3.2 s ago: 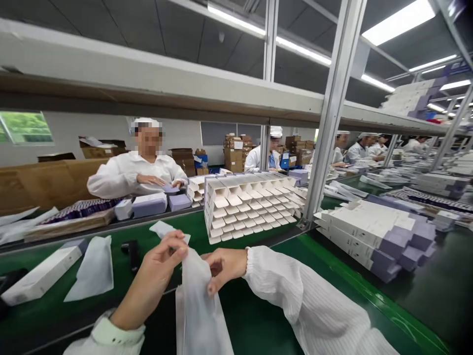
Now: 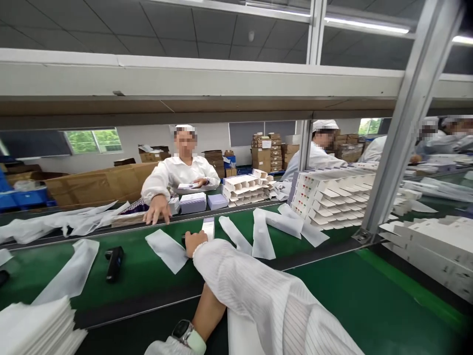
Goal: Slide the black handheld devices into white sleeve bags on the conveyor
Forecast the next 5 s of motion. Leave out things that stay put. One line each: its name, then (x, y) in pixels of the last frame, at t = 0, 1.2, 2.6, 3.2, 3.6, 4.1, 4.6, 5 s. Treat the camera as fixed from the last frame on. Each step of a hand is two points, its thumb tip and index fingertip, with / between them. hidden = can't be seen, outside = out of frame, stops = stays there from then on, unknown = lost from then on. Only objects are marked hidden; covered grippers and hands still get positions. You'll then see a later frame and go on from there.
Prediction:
black handheld device: (186, 241) (248, 235) hidden hidden hidden hidden hidden hidden
black handheld device: (114, 263) (114, 263) (114, 263) (205, 240) (213, 244) (239, 228) (239, 244) (237, 245)
white sleeve bag: (244, 335) (252, 330) (313, 227) stops
white sleeve bag: hidden hidden (248, 316) (248, 316) (249, 318) (250, 321) (254, 338) (252, 331)
right hand: (187, 248)/(187, 238) (245, 233)/(253, 204) (228, 219)/(226, 210) (205, 247)/(212, 232) (217, 255)/(224, 247) (228, 232)/(233, 220) (236, 222)/(239, 218) (229, 229)/(232, 231)

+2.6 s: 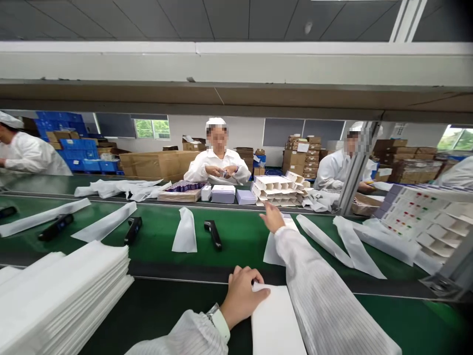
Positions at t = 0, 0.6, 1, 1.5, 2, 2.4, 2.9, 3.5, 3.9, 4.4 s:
black handheld device: (214, 234) (237, 233) (260, 241) (312, 242) (342, 297) hidden hidden hidden hidden hidden
black handheld device: (133, 231) (133, 231) (133, 231) (133, 231) (133, 231) (133, 231) (133, 231) (133, 231) (254, 224) (299, 262)
white sleeve bag: (276, 321) (276, 321) (275, 327) (277, 332) (281, 354) (288, 349) (297, 243) (375, 247) stops
white sleeve bag: hidden hidden hidden hidden hidden hidden (273, 336) (273, 336) (277, 339) outside
left hand: (267, 292)/(263, 290) (265, 285)/(262, 287) (268, 282)/(270, 288) (261, 284)/(263, 286) (266, 284)/(260, 288) (272, 265)/(266, 274) (265, 266)/(262, 262) (264, 281)/(267, 287) (264, 277)/(268, 281) (266, 284)/(267, 286)
right hand: (258, 217)/(257, 207) (231, 238)/(239, 225) (242, 249)/(250, 243) (259, 230)/(264, 219) (273, 222)/(275, 218) (265, 227)/(266, 229) (293, 206)/(287, 214) (204, 249)/(205, 238) (249, 226)/(254, 212) (274, 246)/(281, 218)

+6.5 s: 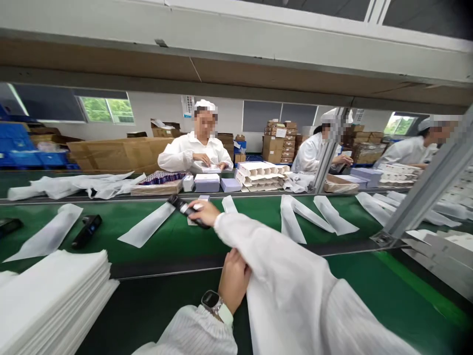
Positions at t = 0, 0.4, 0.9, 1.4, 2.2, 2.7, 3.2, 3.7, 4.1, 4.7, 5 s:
black handheld device: (188, 211) (279, 221) hidden hidden hidden hidden hidden hidden hidden hidden hidden
black handheld device: (86, 231) (86, 231) (86, 231) (86, 231) (86, 231) (86, 231) (86, 231) (86, 231) (86, 231) (214, 223) (260, 222)
white sleeve bag: (265, 320) (282, 323) (285, 310) (287, 212) (359, 224) stops
white sleeve bag: hidden hidden hidden (266, 295) (268, 297) (272, 310) (278, 321) (284, 324) (287, 334) (274, 321) (285, 326)
left hand: (252, 259)/(257, 262) (256, 257)/(257, 261) (251, 236)/(251, 240) (258, 270)/(255, 270) (259, 265)/(254, 264) (259, 261)/(256, 261) unknown
right hand: (193, 218)/(191, 207) (268, 220)/(279, 196) (255, 241)/(251, 244) (287, 187)/(284, 191) (259, 260)/(256, 254) (261, 262)/(265, 265) (264, 263)/(266, 264) (265, 273)/(269, 273) (257, 244)/(253, 245) (218, 229)/(215, 226) (252, 225)/(257, 203)

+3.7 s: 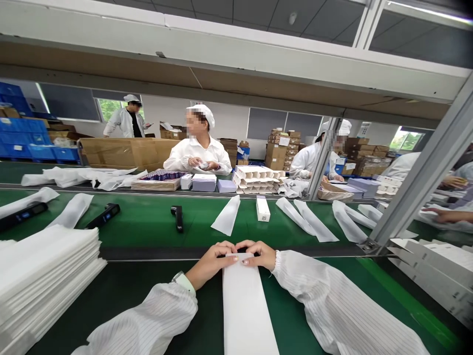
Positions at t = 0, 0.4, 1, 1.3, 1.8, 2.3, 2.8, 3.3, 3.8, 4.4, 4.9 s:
black handheld device: (178, 218) (178, 218) (200, 216) (241, 215) (278, 225) hidden hidden hidden hidden hidden hidden
black handheld device: (103, 217) (103, 217) (103, 217) (103, 217) (103, 217) (103, 217) (103, 217) (103, 217) (103, 217) (103, 217) (235, 209)
white sleeve bag: (247, 306) (243, 309) (235, 299) (241, 300) (272, 312) hidden (307, 243) (273, 216) (351, 218) stops
left hand: (239, 256)/(237, 266) (241, 253)/(236, 266) (247, 269)/(245, 270) (244, 259)/(241, 265) (247, 252)/(243, 259) (252, 226)/(249, 235) (234, 245)/(233, 233) (238, 262)/(236, 264) (238, 257)/(235, 260) (237, 258)/(239, 262) (236, 261)/(237, 263)
right hand: (243, 266)/(248, 267) (240, 238)/(236, 240) (208, 225)/(206, 222) (238, 221)/(247, 202) (257, 217)/(261, 203) (271, 217)/(253, 221) (262, 220)/(260, 214) (267, 212)/(271, 207) (259, 218)/(257, 210) (217, 219)/(211, 216) (231, 212)/(233, 205)

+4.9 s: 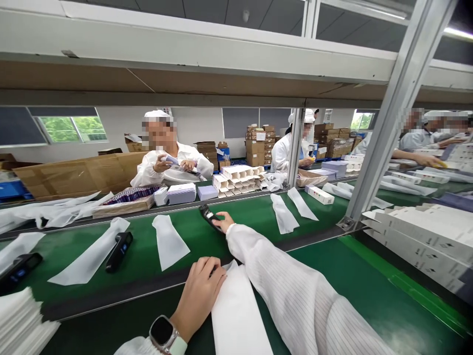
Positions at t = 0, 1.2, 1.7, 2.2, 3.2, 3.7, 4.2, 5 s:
black handheld device: (119, 251) (119, 251) (119, 251) (119, 251) (232, 233) (225, 246) hidden hidden
white sleeve bag: (238, 313) hidden (248, 219) (300, 211) stops
white sleeve bag: hidden hidden (237, 311) (237, 311) (243, 329) (229, 305) (218, 281) (267, 217)
left hand: (223, 274)/(225, 276) (228, 230)/(223, 237) (225, 267)/(222, 263) (229, 273)/(227, 276) (226, 269)/(225, 271) (226, 245)/(217, 257) (212, 221)/(209, 219) (225, 266)/(227, 269)
right hand: (213, 220)/(215, 212) (242, 224)/(222, 225) (244, 204)/(245, 200) (199, 230)/(196, 217) (230, 230)/(240, 203) (227, 219)/(223, 237) (225, 272)/(207, 256) (180, 249)/(181, 240)

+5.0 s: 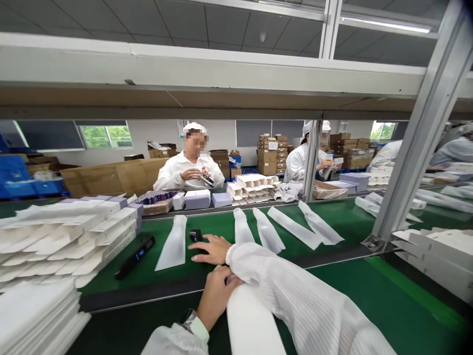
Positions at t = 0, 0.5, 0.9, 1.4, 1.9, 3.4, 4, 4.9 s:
black handheld device: (197, 238) (244, 222) (248, 242) (251, 236) (254, 228) hidden hidden hidden
black handheld device: (135, 256) (135, 256) (135, 256) (135, 256) (135, 256) (135, 256) (251, 233) (298, 249)
white sleeve bag: (251, 321) (257, 326) (260, 334) (258, 337) (260, 335) (283, 220) (294, 227) (294, 227)
white sleeve bag: hidden hidden hidden hidden hidden (262, 316) (262, 316) (262, 337)
left hand: (243, 277)/(244, 281) (242, 275)/(242, 278) (245, 279)/(239, 281) (244, 278)/(238, 273) (244, 273)/(242, 277) unknown
right hand: (199, 255)/(199, 246) (238, 225)/(245, 212) (245, 239)/(250, 219) (250, 226)/(255, 214) (254, 220)/(260, 211) (275, 210)/(277, 202) (232, 241)/(236, 239) (255, 241)/(264, 211)

